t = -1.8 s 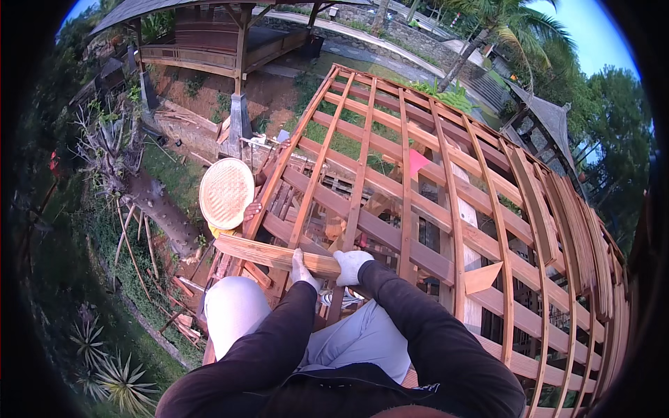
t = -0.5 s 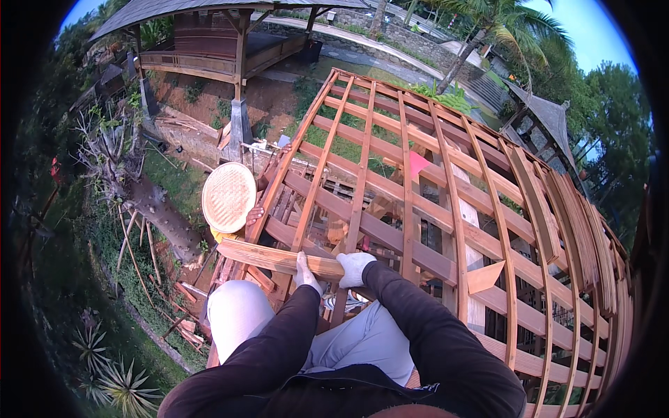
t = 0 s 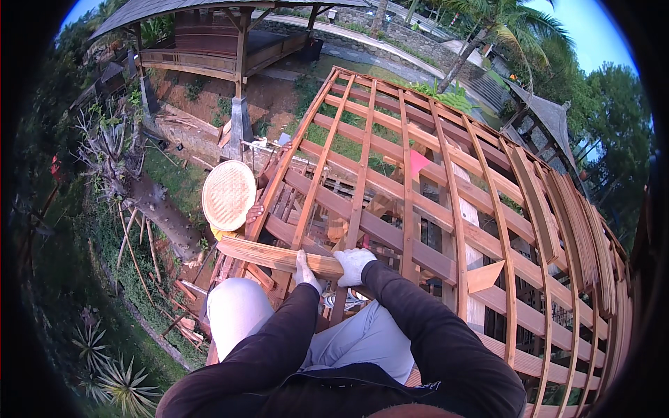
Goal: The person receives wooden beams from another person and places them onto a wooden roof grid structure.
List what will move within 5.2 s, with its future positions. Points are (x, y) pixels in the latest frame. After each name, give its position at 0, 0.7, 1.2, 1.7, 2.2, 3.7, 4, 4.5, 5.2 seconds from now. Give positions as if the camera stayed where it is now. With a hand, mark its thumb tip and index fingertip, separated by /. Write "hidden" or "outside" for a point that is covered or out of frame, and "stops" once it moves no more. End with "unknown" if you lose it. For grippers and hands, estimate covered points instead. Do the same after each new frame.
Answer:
short wooden plank: (282, 258) (280, 258) (275, 259) (324, 250) (401, 218) (454, 234) (561, 222) (547, 216) (549, 211)
left hand: (299, 250)/(305, 258) (298, 250)/(308, 257) (281, 252)/(295, 257) (295, 230)/(315, 228) (346, 196)/(377, 193) (431, 190)/(440, 192) (333, 185)/(338, 185) (261, 204)/(261, 206) (309, 256)/(302, 247)
right hand: (341, 283)/(342, 261) (334, 279)/(334, 262) (331, 279)/(331, 263) (353, 265)/(353, 254) (406, 315)/(423, 282) (440, 307)/(434, 288) (552, 236)/(558, 235) (553, 221)/(558, 224) (447, 280)/(456, 268)

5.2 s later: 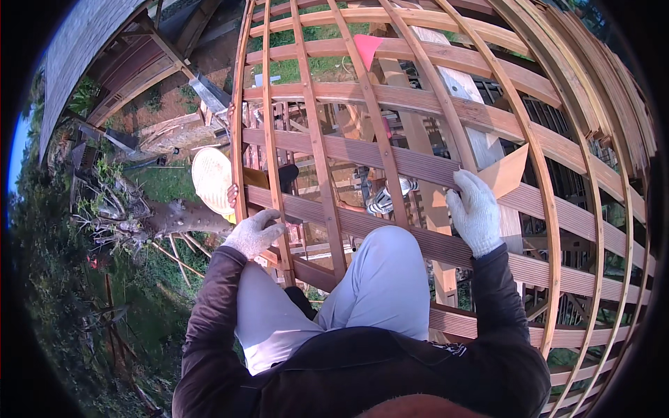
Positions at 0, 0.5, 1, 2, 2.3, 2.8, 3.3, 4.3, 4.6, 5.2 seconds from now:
left hand: (281, 227)/(276, 215) (279, 240)/(272, 218) (287, 230)/(281, 212) (282, 220)/(282, 211) (283, 223)/(282, 210) (350, 303)/(352, 276) (341, 286)/(339, 264) (343, 288)/(340, 264) (342, 286)/(340, 264) outside
right hand: (454, 194)/(462, 173) (390, 208)/(403, 196) (391, 201)/(401, 189) (383, 190)/(382, 186) (381, 187)/(382, 183) (384, 187)/(386, 185) (385, 187)/(388, 181) (386, 187)/(387, 182) (385, 186)/(389, 183) (386, 180)/(386, 178)

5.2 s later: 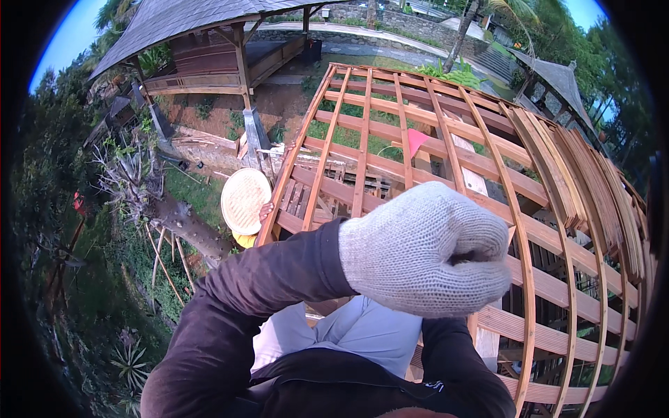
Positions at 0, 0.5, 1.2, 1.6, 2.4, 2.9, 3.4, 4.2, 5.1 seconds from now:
left hand: (487, 285)/(478, 275) (538, 337)/(521, 318) (453, 316)/(442, 302) (359, 287)/(350, 284) (360, 295)/(352, 288) (362, 295)/(354, 288) stops
right hand: (401, 244)/(401, 244) (400, 244)/(400, 245) (399, 244)/(400, 245) (403, 244)/(407, 243) (340, 247)/(345, 235) (344, 237)/(350, 227) stops

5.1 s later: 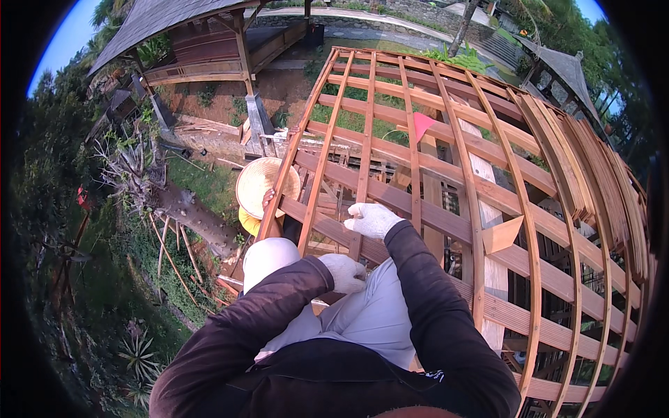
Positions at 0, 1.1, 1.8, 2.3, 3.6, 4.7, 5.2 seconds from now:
left hand: (363, 287)/(359, 280) (356, 290)/(362, 290) (348, 288)/(351, 291) (352, 285)/(356, 285) (412, 353)/(418, 345) (353, 215)/(356, 214) (353, 249)/(349, 245)
right hand: (346, 224)/(352, 213) (360, 207)/(364, 198) (347, 222)/(352, 215) unknown

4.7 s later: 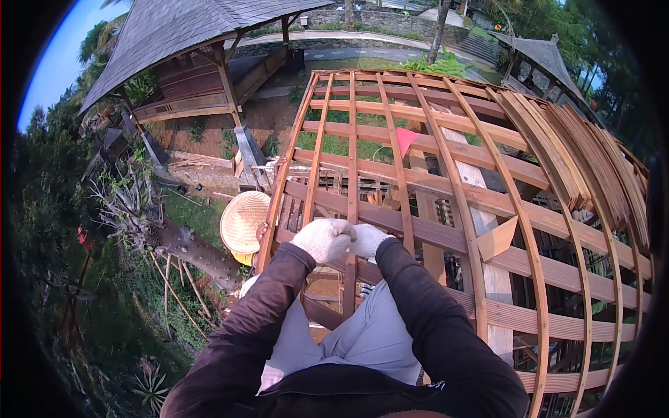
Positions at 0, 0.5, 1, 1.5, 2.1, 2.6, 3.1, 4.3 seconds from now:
left hand: (349, 242)/(353, 240) (355, 273)/(351, 269) (354, 275)/(352, 272) (355, 276)/(352, 271) (353, 276)/(352, 273) (355, 279)/(349, 276) (357, 282)/(349, 280) (358, 279)/(351, 274)
right hand: (337, 246)/(336, 236) (346, 247)/(351, 241) stops

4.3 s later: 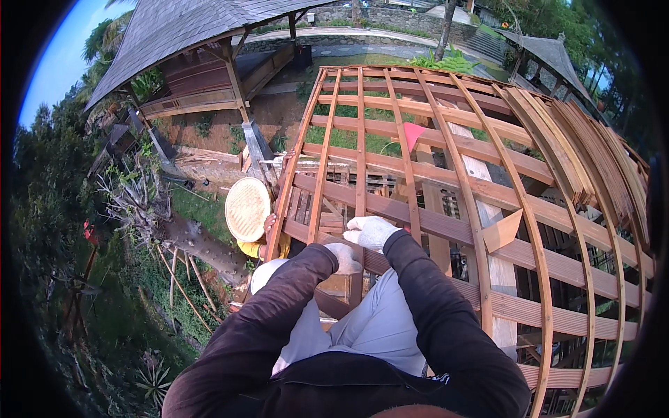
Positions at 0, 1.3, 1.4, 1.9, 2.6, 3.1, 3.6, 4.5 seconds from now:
left hand: (359, 269)/(352, 265) (359, 268)/(354, 266) (360, 268)/(354, 266) (364, 268)/(359, 265) (365, 266)/(359, 264) (361, 246)/(351, 246) (365, 245)/(354, 246) (363, 265)/(357, 263)
right hand: (346, 237)/(349, 229) (347, 234)/(353, 227) (348, 233)/(354, 227) (350, 235)/(357, 230) (352, 217)/(357, 213) (357, 225)/(357, 218) (356, 221)/(359, 216) (349, 225)/(353, 217)

